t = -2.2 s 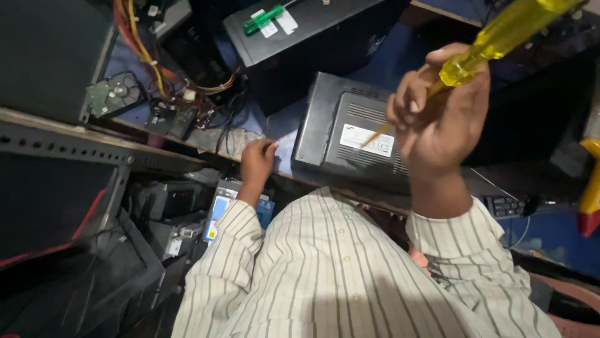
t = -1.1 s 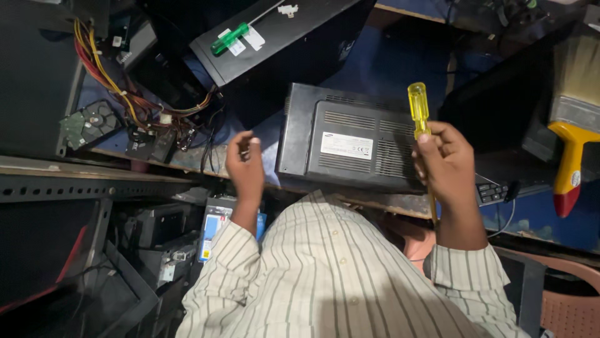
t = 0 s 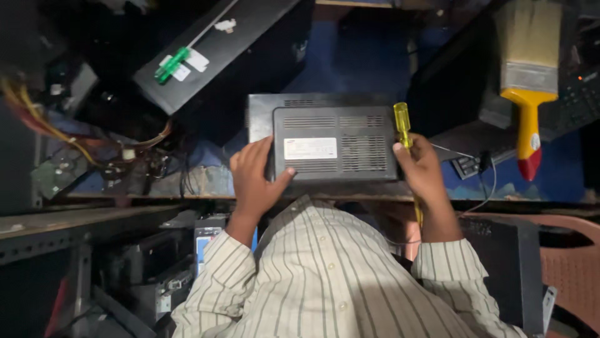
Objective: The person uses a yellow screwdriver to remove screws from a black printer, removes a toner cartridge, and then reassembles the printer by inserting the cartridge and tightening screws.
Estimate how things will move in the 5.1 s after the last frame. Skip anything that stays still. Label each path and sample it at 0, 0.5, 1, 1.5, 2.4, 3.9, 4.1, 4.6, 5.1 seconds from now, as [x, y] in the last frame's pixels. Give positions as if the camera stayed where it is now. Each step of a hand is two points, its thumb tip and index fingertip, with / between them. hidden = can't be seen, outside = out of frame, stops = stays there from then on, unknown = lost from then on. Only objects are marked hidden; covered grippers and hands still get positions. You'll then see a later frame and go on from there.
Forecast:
yellow screwdriver: [409, 158] [448, 160] [545, 168] [566, 228] [464, 202] [453, 205] [447, 206] [448, 205] [453, 204]
black printer with white label: [324, 141] [339, 136] [350, 137] [350, 137] [356, 140] stops
left hand: [292, 170]/[271, 136] [290, 144]/[284, 120] [388, 171]/[389, 161] [464, 210]/[473, 199] [407, 157]/[410, 136] [401, 161]/[406, 138] stops
right hand: [395, 143]/[398, 134] [446, 152]/[444, 142] [546, 175]/[561, 162] outside [511, 224]/[503, 220] [492, 229]/[484, 225] [485, 228]/[478, 225] [487, 228]/[480, 225] [492, 225]/[485, 219]

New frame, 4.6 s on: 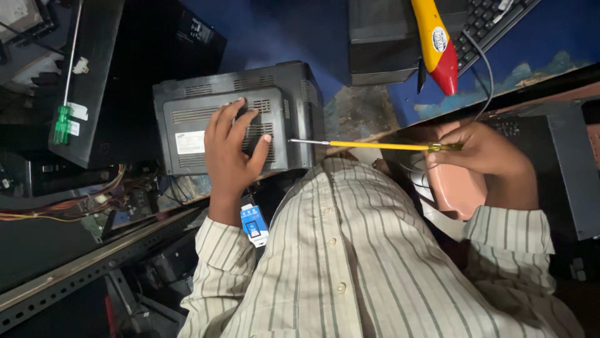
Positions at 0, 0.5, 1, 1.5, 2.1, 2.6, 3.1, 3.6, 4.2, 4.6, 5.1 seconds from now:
yellow screwdriver: [384, 146] [384, 144] [384, 137] [381, 135] [384, 140] [378, 145] [379, 130] [372, 136] [382, 132] [395, 140] [396, 136]
left hand: [267, 137]/[254, 113] [266, 137]/[255, 113] [266, 137]/[253, 114] [263, 136]/[250, 112] [260, 134]/[246, 111] [262, 132]/[249, 108] [262, 132]/[248, 106] [282, 138]/[278, 111] [307, 141]/[305, 136] stops
right hand: [433, 160]/[429, 156] [431, 156]/[429, 149] [436, 146]/[431, 139] [430, 146]/[432, 129] [445, 150]/[450, 139] [422, 153]/[449, 166] [418, 139]/[443, 121] [413, 146]/[439, 129] [427, 143]/[440, 125] [482, 25]/outside [449, 83]/[452, 81]

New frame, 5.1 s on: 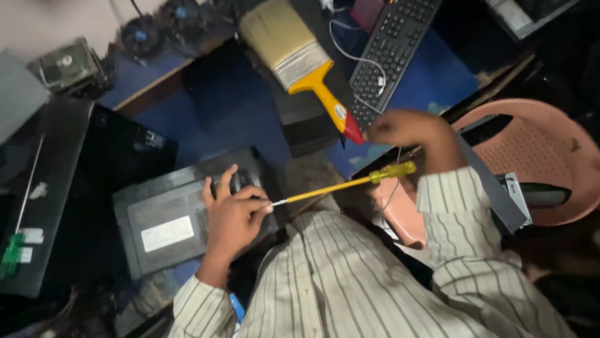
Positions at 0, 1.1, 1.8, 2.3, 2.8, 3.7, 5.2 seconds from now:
yellow screwdriver: [342, 186] [329, 188] stops
left hand: [270, 208]/[269, 206] [266, 213]/[262, 210] [265, 214]/[261, 211] [264, 215]/[259, 210] [266, 212]/[260, 209] [261, 216]/[259, 197] [263, 214]/[263, 211]
right hand: [367, 139]/[369, 138] [377, 184]/[379, 171] [384, 179]/[386, 181] [382, 181]/[382, 168] [375, 174]/[376, 161] [380, 180]/[376, 163] [376, 175]/[378, 163]

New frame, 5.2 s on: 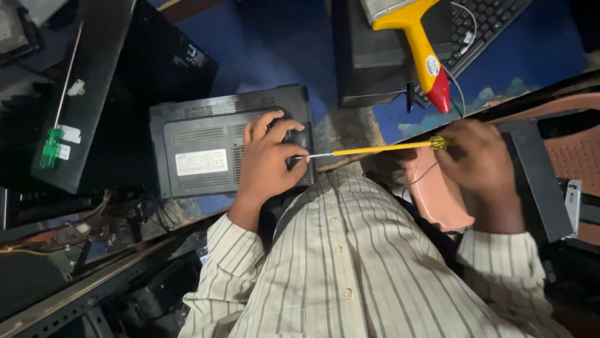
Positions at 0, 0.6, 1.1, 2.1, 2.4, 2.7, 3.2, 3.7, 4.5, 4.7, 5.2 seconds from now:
left hand: [305, 162]/[306, 159] [306, 164]/[302, 160] [302, 162]/[299, 160] [305, 163]/[300, 157] [298, 169]/[300, 146] [295, 169]/[299, 149] [295, 166]/[291, 162] [294, 164]/[293, 156] stops
right hand: [439, 147]/[446, 133] [446, 146]/[451, 132] [438, 152]/[442, 142] [446, 161]/[434, 152] [443, 161]/[439, 149] [439, 154]/[442, 142] [430, 149]/[446, 141] [436, 153]/[442, 140] [431, 145]/[434, 125] [434, 147]/[431, 128] [431, 140]/[434, 119]

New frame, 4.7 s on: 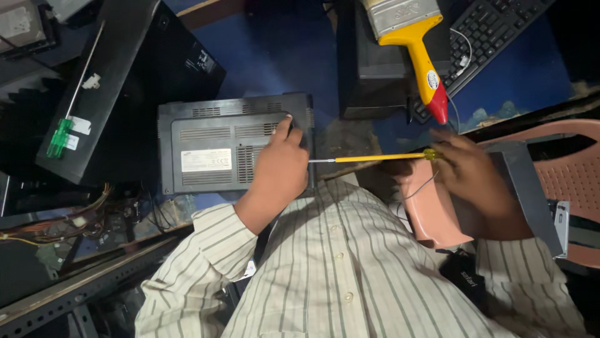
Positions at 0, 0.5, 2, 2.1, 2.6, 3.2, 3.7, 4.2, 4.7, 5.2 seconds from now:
yellow screwdriver: [377, 158] [376, 155] [382, 144] [365, 144] [291, 118] [262, 106] [255, 146] [266, 82] [249, 61] [303, 96]
black printer with white label: [235, 146] [236, 145] [251, 134] [251, 134] [251, 134] [251, 134] [250, 136] [259, 134] [262, 120] [265, 118]
left hand: [298, 169]/[298, 157] [297, 169]/[297, 160] [257, 183]/[248, 181] [217, 192]/[214, 191] [154, 191]/[149, 188] [130, 184]/[124, 179] [163, 178]/[149, 176] [190, 185]/[157, 175] [227, 184]/[188, 163] [235, 181]/[207, 159]
right hand: [435, 162]/[432, 143] [432, 155]/[435, 136] [406, 157]/[417, 148] [384, 160]/[395, 152] [312, 149]/[318, 140] [265, 181]/[284, 154] [277, 167]/[293, 151] [274, 130]/[286, 118] [260, 101]/[268, 87] [324, 156]/[329, 142]

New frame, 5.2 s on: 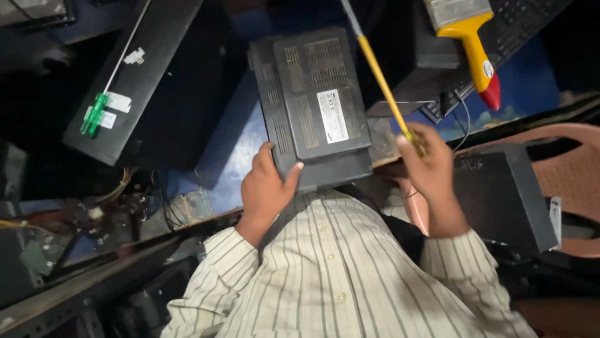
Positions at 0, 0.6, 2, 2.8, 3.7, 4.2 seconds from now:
yellow screwdriver: [381, 80] [401, 212] [388, 215] [382, 218] [378, 215] [382, 210]
black printer with white label: [312, 108] [317, 100] [325, 102] [325, 102] [315, 105] [314, 105]
left hand: [299, 167]/[269, 144] [331, 174]/[319, 146] [369, 181]/[370, 169] [361, 179]/[363, 165] [319, 72]/[292, 27] [318, 73]/[289, 27]
right hand: [399, 142]/[404, 127] [435, 250]/[426, 247] [409, 254]/[397, 252] [412, 251]/[397, 260] [400, 249]/[392, 264] [409, 242]/[395, 260]

